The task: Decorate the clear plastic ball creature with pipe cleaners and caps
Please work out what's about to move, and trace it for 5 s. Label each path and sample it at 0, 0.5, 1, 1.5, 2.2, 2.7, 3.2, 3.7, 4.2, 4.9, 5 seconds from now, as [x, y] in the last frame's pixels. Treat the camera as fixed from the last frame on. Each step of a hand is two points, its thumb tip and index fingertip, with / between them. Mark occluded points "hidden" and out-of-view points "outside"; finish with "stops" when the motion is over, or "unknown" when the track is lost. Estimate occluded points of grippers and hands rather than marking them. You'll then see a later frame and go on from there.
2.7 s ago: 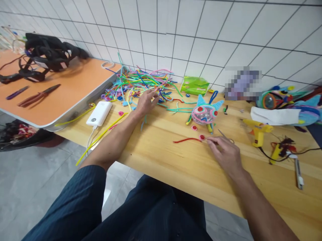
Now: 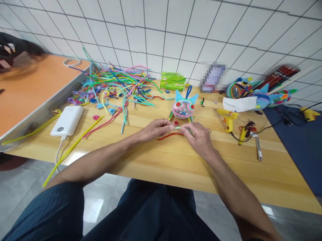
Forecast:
light green pipe cleaner: [184, 128] [177, 129] [175, 130] [176, 139] [179, 142] [178, 142] [179, 142] [180, 145] [176, 143] [187, 132] [189, 132]
left hand: [177, 127]/[171, 132] [177, 128]/[172, 132] [175, 130]/[170, 132] [175, 124]/[171, 129] [173, 130]/[175, 129] [173, 130]/[175, 128] [174, 131]/[174, 129] [173, 130]/[170, 132] [175, 130]/[172, 132] [180, 123]/[176, 125] [181, 120]/[176, 123]
right hand: [182, 127]/[180, 131] [178, 128]/[178, 133] [178, 129]/[178, 133] [176, 129]/[176, 132] [177, 130]/[177, 134] [177, 130]/[178, 134] [178, 130]/[178, 134] [176, 132]/[177, 136] [176, 133]/[177, 135] [179, 122]/[180, 126] [181, 119]/[182, 123]

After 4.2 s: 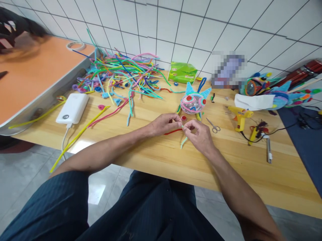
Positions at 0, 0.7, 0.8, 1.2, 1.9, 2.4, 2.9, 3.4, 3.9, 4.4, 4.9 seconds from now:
light green pipe cleaner: [184, 139] [198, 128] [201, 128] [210, 108] [204, 106] [207, 108] [201, 102] [198, 105] [200, 104] [201, 105] [197, 103]
left hand: [184, 125]/[180, 127] [192, 118]/[187, 120] [194, 115]/[187, 118] [210, 85]/[196, 96] [209, 88]/[196, 94] [208, 88]/[197, 94] [209, 73]/[197, 90] [210, 80]/[196, 94] [211, 82]/[197, 93] [208, 79]/[199, 91] [207, 74]/[196, 93]
right hand: [184, 128]/[185, 131] [190, 117]/[190, 121] [193, 114]/[193, 118] [205, 90]/[203, 97] [202, 92]/[202, 99] [202, 92]/[202, 100] [199, 90]/[200, 99] [199, 92]/[200, 101] [199, 92]/[201, 102] [200, 92]/[204, 102] [199, 92]/[200, 100]

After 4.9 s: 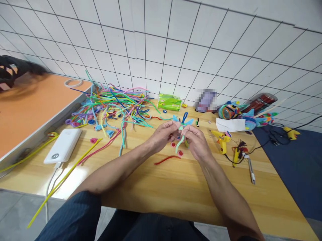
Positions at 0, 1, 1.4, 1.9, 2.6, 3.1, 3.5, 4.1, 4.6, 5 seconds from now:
light green pipe cleaner: [180, 141] [188, 144] [180, 138] [181, 139] [185, 142] [183, 138] [183, 139] [182, 132] [182, 128] [181, 129]
left hand: [183, 122]/[179, 131] [184, 134]/[178, 135] [184, 124]/[178, 130] [184, 128]/[178, 131] [184, 131]/[178, 132] [184, 124]/[178, 131] [185, 128]/[179, 131] [186, 132]/[179, 133] [184, 127]/[181, 131] [184, 130]/[178, 132]

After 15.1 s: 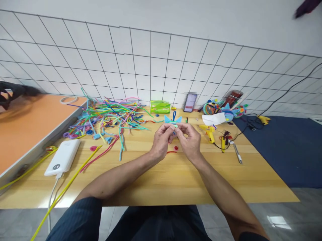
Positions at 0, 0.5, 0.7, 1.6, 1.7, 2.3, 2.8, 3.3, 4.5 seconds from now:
light green pipe cleaner: [175, 127] [190, 142] [191, 150] [181, 157] [180, 156] [171, 148] [169, 152] [167, 149] [169, 151]
left hand: [176, 126]/[174, 128] [190, 145]/[185, 145] [195, 153]/[188, 153] [183, 159]/[179, 157] [183, 158]/[178, 157] [172, 148]/[168, 150] [170, 149]/[167, 152] [169, 148]/[166, 151] [169, 150]/[169, 153]
right hand: [176, 128]/[175, 125] [191, 145]/[187, 141] [193, 152]/[189, 148] [181, 156]/[181, 155] [181, 154]/[181, 153] [172, 149]/[171, 148] [170, 152]/[169, 153] [193, 142]/[195, 142] [173, 151]/[175, 152]

